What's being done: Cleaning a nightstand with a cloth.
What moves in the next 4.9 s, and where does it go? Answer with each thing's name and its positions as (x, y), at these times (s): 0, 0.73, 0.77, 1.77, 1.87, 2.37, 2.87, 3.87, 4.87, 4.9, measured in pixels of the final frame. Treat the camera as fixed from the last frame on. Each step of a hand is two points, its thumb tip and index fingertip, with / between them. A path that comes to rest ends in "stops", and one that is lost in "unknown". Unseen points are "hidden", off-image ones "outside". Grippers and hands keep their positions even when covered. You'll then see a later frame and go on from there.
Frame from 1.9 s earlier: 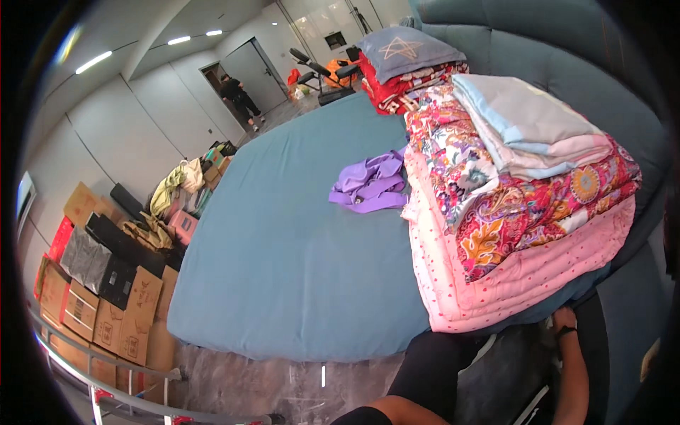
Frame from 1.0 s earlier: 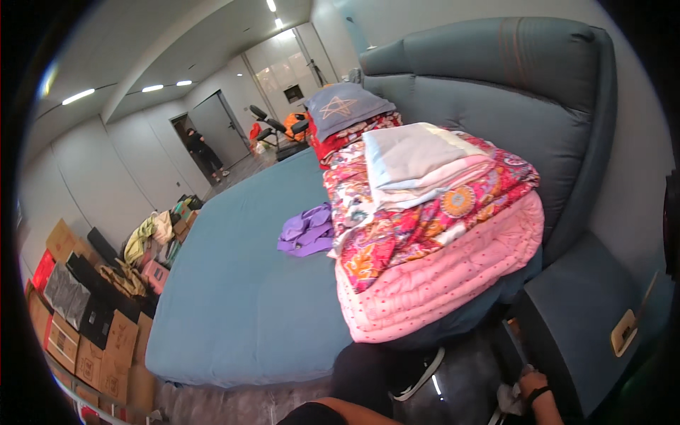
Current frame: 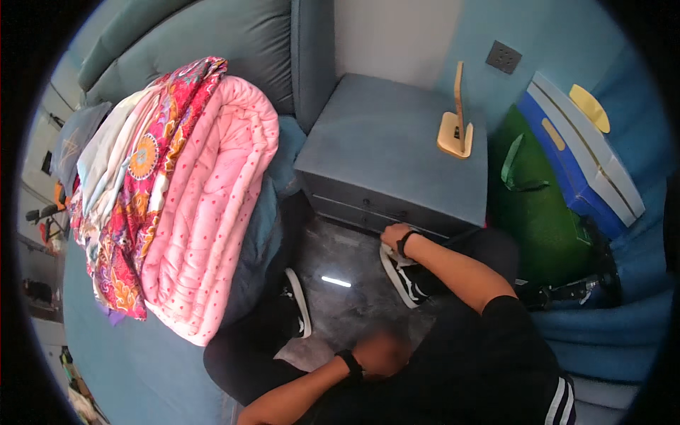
light gray cleaning cloth: (396, 250) (406, 183) (405, 184) (396, 155) (385, 172) (386, 183) (411, 176) (476, 169) (492, 166) (491, 167)
left hand: (404, 360)/(404, 354) (395, 366)/(398, 360) (395, 366)/(398, 361) (401, 364)/(400, 357) (401, 364)/(399, 358) (404, 362)/(401, 357) (410, 361)/(408, 353) (411, 374)/(408, 365) (411, 369)/(406, 361) (411, 368)/(405, 361)
right hand: (394, 245)/(391, 242) (422, 194)/(426, 146) (421, 197)/(422, 152) (394, 174)/(397, 158) (386, 187)/(389, 176) (388, 193)/(390, 183) (423, 189)/(428, 171) (470, 163)/(474, 161) (475, 137)/(477, 128) (477, 139)/(478, 129)

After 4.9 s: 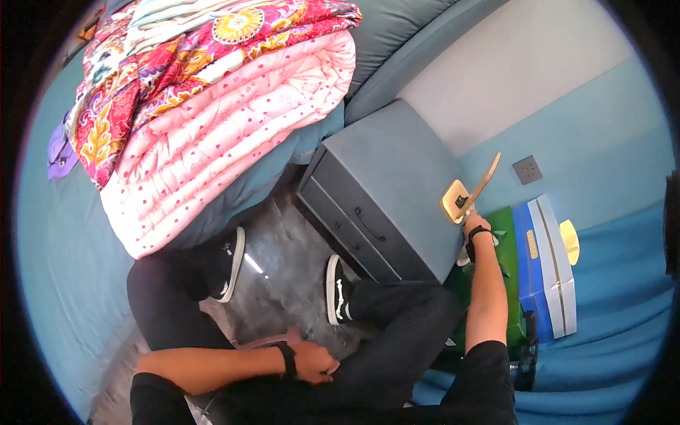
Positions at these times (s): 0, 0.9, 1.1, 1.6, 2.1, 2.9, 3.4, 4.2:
light gray cleaning cloth: (465, 246) (487, 226) (491, 220) (476, 232) (480, 230) (478, 232) (477, 242) (480, 237)
left hand: (329, 380)/(325, 371) (327, 385)/(322, 375) (326, 379)/(325, 370) (333, 368)/(330, 361) (320, 372)/(318, 367) (324, 369)/(326, 364) (336, 371)/(348, 361) (331, 370)/(334, 362)
right hand: (468, 220)/(473, 213) (470, 206)/(474, 199) (464, 201)/(471, 198) (457, 221)/(462, 217) (459, 219)/(466, 217) (462, 222)/(464, 224) (461, 227)/(463, 231) (465, 222)/(466, 225)

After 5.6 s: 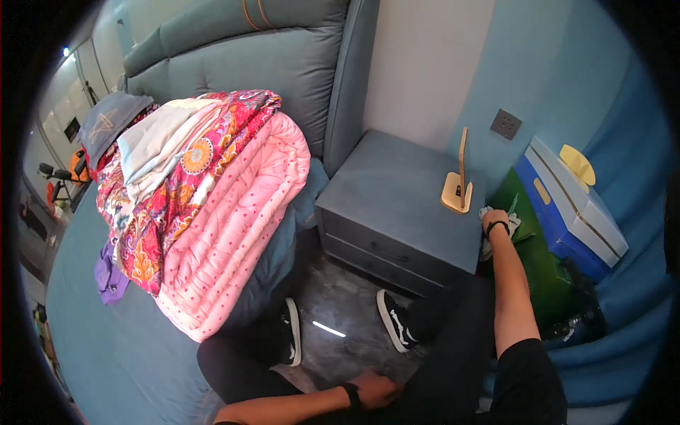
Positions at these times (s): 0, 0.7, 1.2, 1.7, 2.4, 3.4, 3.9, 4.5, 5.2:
light gray cleaning cloth: (504, 224) (490, 245) (491, 236) (488, 244) (490, 239) (495, 226) (495, 226) (494, 214) (496, 219)
left hand: (390, 395)/(397, 389) (385, 400)/(397, 391) (388, 396)/(393, 390) (393, 399)/(396, 392) (392, 398)/(398, 394) (386, 400)/(389, 396) stops
right hand: (488, 221)/(490, 221) (488, 233)/(489, 232) (489, 230)/(492, 233) (487, 254)/(492, 253) (488, 230)/(490, 231) (473, 234)/(478, 233) (479, 244)/(481, 234) (473, 228)/(476, 223) (473, 229)/(477, 227)

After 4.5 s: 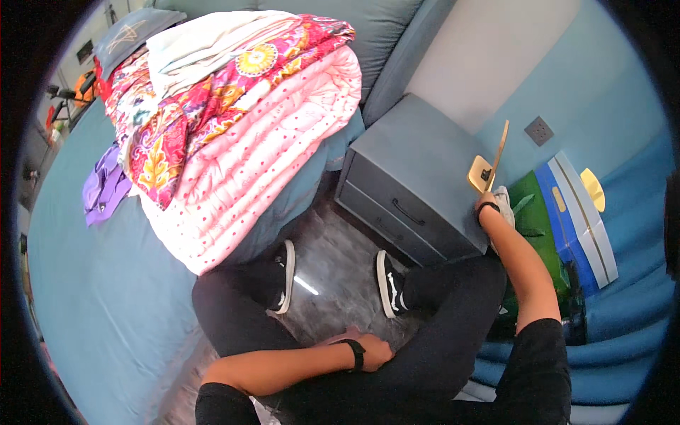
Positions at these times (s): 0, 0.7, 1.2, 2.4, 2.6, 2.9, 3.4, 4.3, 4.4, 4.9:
light gray cleaning cloth: (504, 206) (506, 212) (508, 214) (504, 223) (502, 219) (526, 214) (510, 217) (504, 209) stops
left hand: (376, 360)/(379, 358) (372, 364)/(375, 362) (378, 364)/(380, 361) (372, 366)/(371, 364) (364, 365)/(362, 362) (374, 354)/(368, 351) (349, 312)/(351, 307) (192, 267)/(189, 264) (187, 269)/(185, 268) (180, 277)/(183, 277)
right hand: (482, 213)/(485, 209) (483, 214)/(486, 213) (481, 220)/(483, 220) (480, 240)/(482, 239) (477, 231)/(481, 230) (495, 205)/(501, 204) (487, 215)/(490, 215) (485, 204)/(488, 207) stops

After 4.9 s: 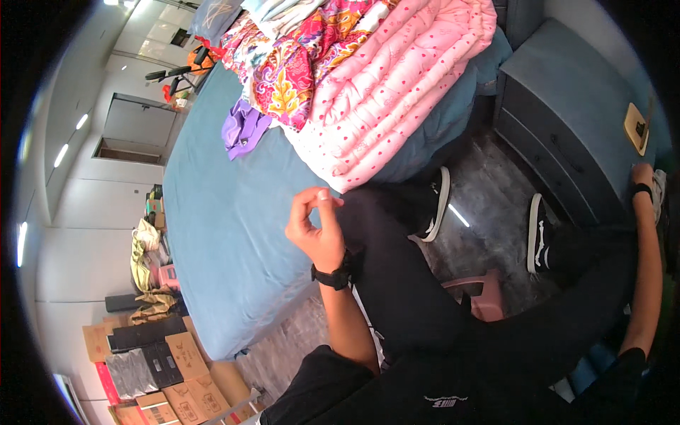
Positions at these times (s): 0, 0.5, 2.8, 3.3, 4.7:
left hand: (317, 192)/(321, 192) (338, 189)/(339, 197) (464, 245)/(444, 257) (507, 326)/(505, 317) (486, 302)/(485, 292)
right hand: (639, 166)/(641, 171) (643, 175)/(644, 178) (637, 175)/(638, 176) (635, 191)/(635, 188) (644, 179)/(646, 183)

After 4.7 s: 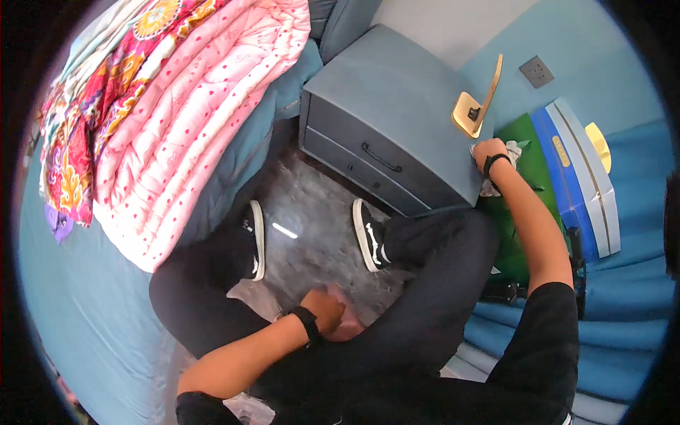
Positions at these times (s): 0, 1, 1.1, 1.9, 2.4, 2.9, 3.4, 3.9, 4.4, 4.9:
light gray cleaning cloth: (505, 160) (509, 145) (505, 141) (490, 185) (478, 181) (429, 129) (392, 101) (397, 109) (390, 108) (376, 78)
left hand: (339, 322)/(333, 312) (330, 324)/(327, 321) (329, 322)/(327, 320) (346, 327)/(341, 320) (343, 328)/(336, 320) (355, 326)/(348, 320) (345, 322)/(339, 318) (334, 305)/(332, 296) (354, 325)/(345, 315) (365, 304)/(361, 296)
right hand: (481, 155)/(484, 157) (489, 134)/(490, 131) (489, 134)/(491, 130) (487, 178)/(490, 174) (471, 185)/(472, 179) (404, 123)/(406, 122) (363, 88)/(365, 84) (388, 117)/(386, 95) (392, 128)/(370, 103) (370, 82)/(361, 63)

